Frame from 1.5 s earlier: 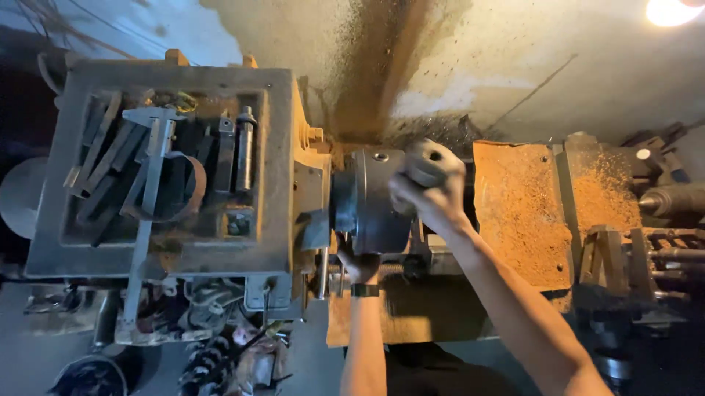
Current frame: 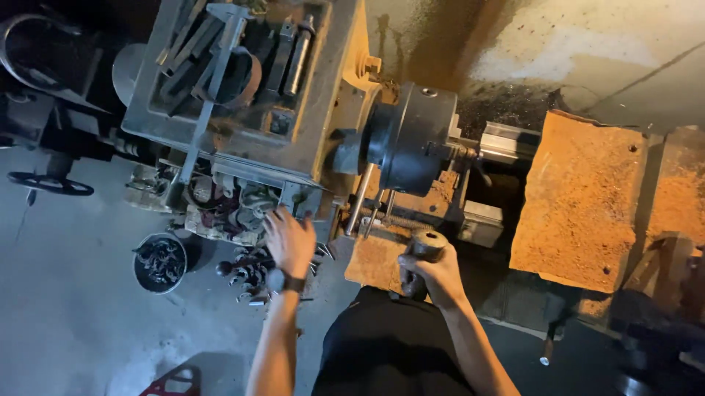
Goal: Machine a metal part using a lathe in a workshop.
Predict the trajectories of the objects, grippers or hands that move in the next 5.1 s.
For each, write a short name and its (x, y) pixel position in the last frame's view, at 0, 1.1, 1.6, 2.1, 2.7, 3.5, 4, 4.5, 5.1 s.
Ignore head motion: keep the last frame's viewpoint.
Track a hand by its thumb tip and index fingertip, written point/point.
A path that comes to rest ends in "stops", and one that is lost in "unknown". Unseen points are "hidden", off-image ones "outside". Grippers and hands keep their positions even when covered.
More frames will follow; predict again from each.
bored metal cylinder: (421, 262) (441, 275) (441, 279) (448, 269) (509, 238) (427, 85) (409, 81) (429, 220) (411, 264)
round steel lathe chuck: (416, 141) (416, 141) (416, 141) (421, 132) (413, 140) (436, 148) (430, 147) (408, 136) (408, 136)
left hand: (309, 217)/(291, 213) (300, 221)/(285, 204) (328, 211)/(324, 196) (458, 175)/(441, 123) (457, 100)/(441, 101) (380, 166)/(397, 159) (377, 165)/(402, 155) (401, 217)/(412, 219) (296, 206)/(290, 213)
right hand: (404, 260)/(409, 256) (420, 270)/(428, 268) (420, 273)/(427, 273) (425, 266)/(436, 262) (495, 227)/(503, 226) (402, 95)/(415, 86) (390, 95)/(401, 77) (405, 223)/(416, 216) (390, 261)/(399, 258)

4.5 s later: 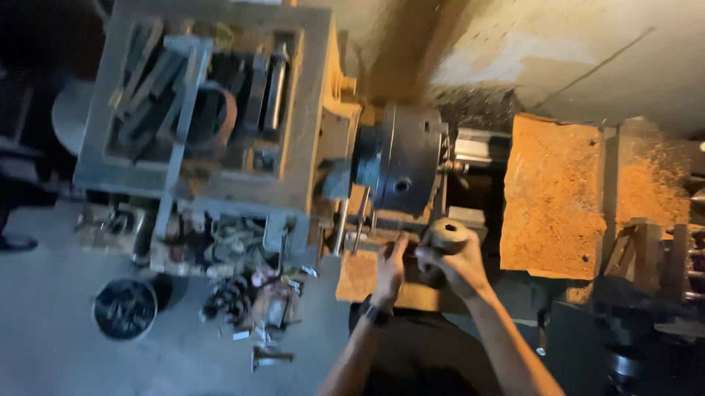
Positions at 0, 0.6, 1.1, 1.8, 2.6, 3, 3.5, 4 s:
bored metal cylinder: (442, 249) (426, 294) (436, 298) (438, 297) (441, 325) (431, 338) (443, 356) (466, 328)
left hand: (400, 240)/(411, 240) (287, 241)/(281, 249) (297, 240)/(279, 247) (294, 252)/(277, 239) (404, 309)/(402, 295) (400, 321)/(399, 310) (417, 347)/(416, 335) (446, 331)/(447, 325)
right hand: (418, 254)/(428, 246) (405, 294)/(413, 289) (414, 298)/(422, 294) (416, 296)/(424, 294) (435, 319)/(431, 313) (423, 332)/(426, 321) (434, 352)/(437, 343) (455, 332)/(458, 319)

